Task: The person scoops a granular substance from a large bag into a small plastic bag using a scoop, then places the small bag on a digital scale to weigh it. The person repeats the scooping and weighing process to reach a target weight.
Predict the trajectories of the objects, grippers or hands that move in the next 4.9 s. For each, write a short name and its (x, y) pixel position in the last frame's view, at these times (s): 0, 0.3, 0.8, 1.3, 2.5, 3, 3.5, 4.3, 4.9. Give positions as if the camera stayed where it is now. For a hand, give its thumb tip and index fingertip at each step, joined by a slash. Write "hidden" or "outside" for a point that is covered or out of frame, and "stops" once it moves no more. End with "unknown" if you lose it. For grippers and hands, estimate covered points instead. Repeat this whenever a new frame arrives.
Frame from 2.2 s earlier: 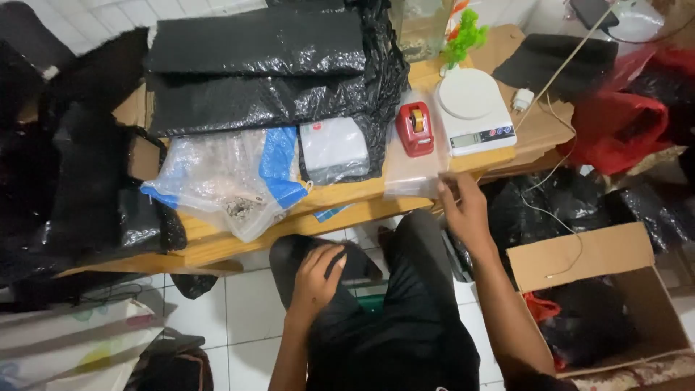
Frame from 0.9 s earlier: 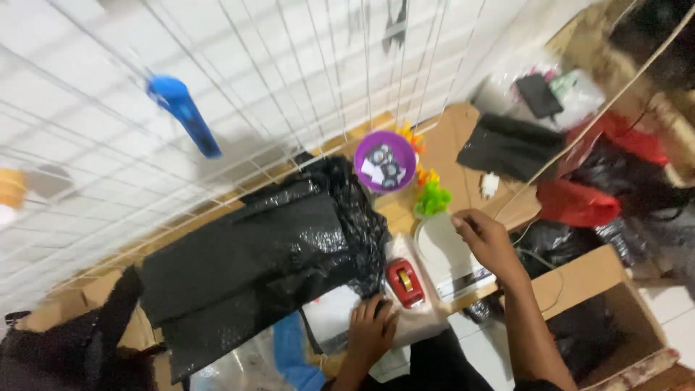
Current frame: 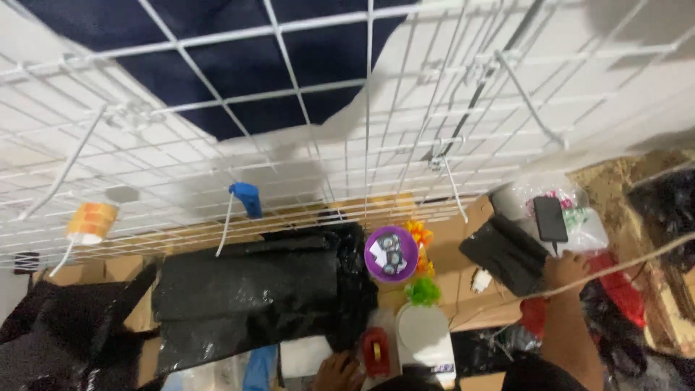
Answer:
left hand: (364, 376)/(360, 358) (366, 365)/(362, 356) (363, 374)/(363, 356) (363, 376)/(359, 361) (360, 377)/(357, 360) (360, 374)/(357, 357) (362, 377)/(360, 356) outside outside
right hand: (549, 256)/(564, 250) (542, 245)/(565, 245) (547, 241)/(564, 240) (546, 241)/(561, 240) (548, 245)/(561, 245) (549, 251)/(562, 241) (534, 336)/(525, 325) outside (344, 371)/(349, 360)

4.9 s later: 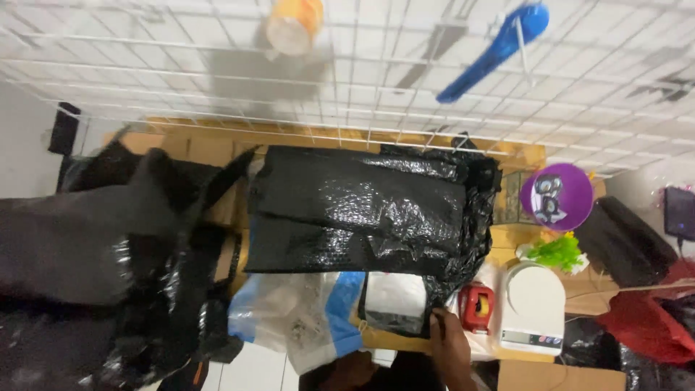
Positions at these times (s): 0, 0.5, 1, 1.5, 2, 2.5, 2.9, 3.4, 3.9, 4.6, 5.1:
right hand: (434, 321)/(436, 311) (433, 326)/(435, 317) (426, 337)/(428, 326) (420, 343)/(422, 331) (374, 337)/(373, 320) (307, 331)/(305, 316) (262, 284)/(247, 264) (264, 282)/(262, 256) (259, 285)/(258, 258) stops

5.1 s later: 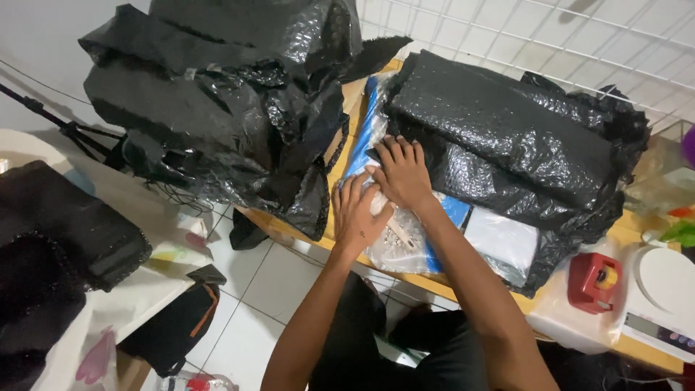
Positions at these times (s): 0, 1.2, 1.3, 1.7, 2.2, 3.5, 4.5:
right hand: (367, 169)/(376, 145) (368, 167)/(377, 144) (368, 167)/(377, 145) (371, 168)/(376, 148) (369, 167)/(376, 146) (365, 149)/(374, 143) (350, 94)/(351, 91)

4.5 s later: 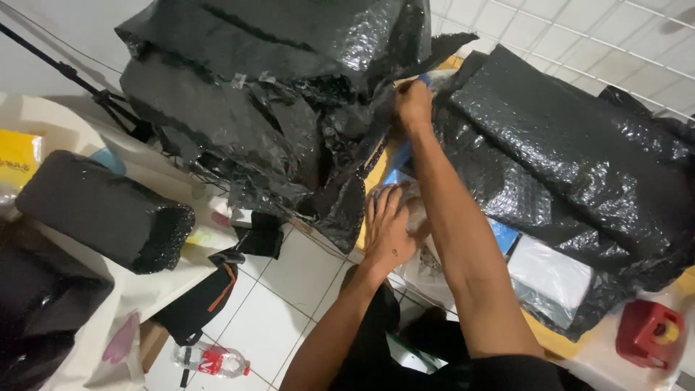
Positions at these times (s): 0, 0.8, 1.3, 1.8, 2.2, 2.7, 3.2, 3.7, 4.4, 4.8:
flattened brown cardboard box: hidden hidden (423, 71) (466, 45) (516, 72) (559, 79) outside outside (563, 287) (539, 276)
left hand: (429, 222)/(412, 211) (425, 228)/(413, 202) (427, 222)/(413, 210) (429, 224)/(422, 206) (432, 226)/(423, 207) (443, 232)/(439, 216) (501, 251)/(504, 213) (480, 222)/(496, 190) (482, 194)/(487, 183) (483, 275)/(480, 248)
right hand: (395, 91)/(395, 87) (411, 81)/(410, 82) (414, 73)/(430, 65) (494, 62)/(523, 36) (610, 56)/(673, 16) (694, 23)/outside outside outside (662, 370)/(674, 351) (619, 336)/(633, 320)

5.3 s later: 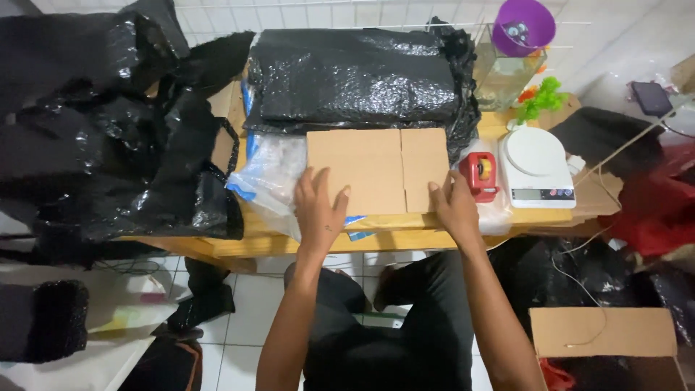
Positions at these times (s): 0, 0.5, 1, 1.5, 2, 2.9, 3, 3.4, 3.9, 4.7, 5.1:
flattened brown cardboard box: (378, 172) (385, 170) (385, 171) (376, 121) (361, 42) (355, 59) stops
left hand: (345, 191)/(328, 172) (370, 219)/(334, 176) (368, 222)/(337, 176) (351, 188)/(315, 141) (331, 90)/(309, 58) (365, 146)/(355, 115) (376, 173)/(370, 145) (415, 207)/(406, 178) (417, 209)/(408, 176) (417, 203)/(406, 172) (418, 210)/(418, 185)
right hand: (435, 184)/(451, 172) (444, 187)/(456, 170) (448, 192)/(460, 172) (451, 148)/(473, 120) (439, 71)/(445, 55) (496, 148)/(497, 135) (514, 160)/(517, 145) (480, 184)/(498, 165) (472, 182)/(497, 162) (464, 188)/(495, 166) (464, 189)/(496, 169)

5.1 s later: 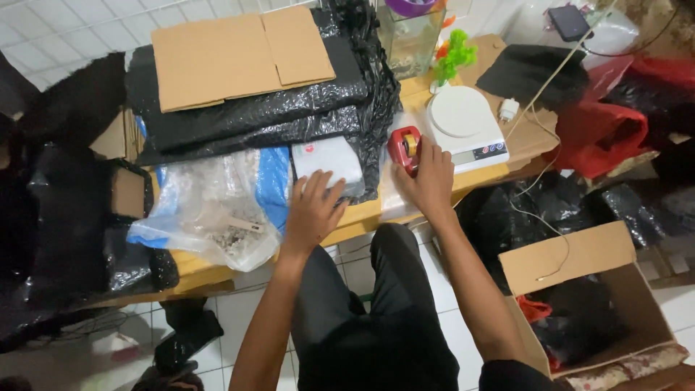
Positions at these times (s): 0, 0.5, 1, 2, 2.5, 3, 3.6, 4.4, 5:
red tape dispenser: (405, 148) (418, 139) (455, 137) (407, 147) stops
small clear plastic bag: (396, 195) (407, 181) (398, 123) (327, 204) (321, 196) (329, 188) (337, 206) (340, 209) (321, 230)
left hand: (351, 203)/(344, 178) (398, 212)/(403, 200) (366, 129)/(367, 128) (324, 210)/(319, 198) (308, 224)/(306, 195) (320, 225)/(325, 202) (337, 178)/(326, 160) (310, 177)/(310, 162) (316, 193)/(326, 193)
right hand: (394, 168)/(421, 139) (412, 151)/(433, 133) (446, 145)/(469, 128) (382, 155)/(386, 140) (368, 177)/(368, 149) (366, 178)/(364, 159) (370, 184)/(359, 168) (373, 182)/(366, 161) (366, 192)/(364, 170)

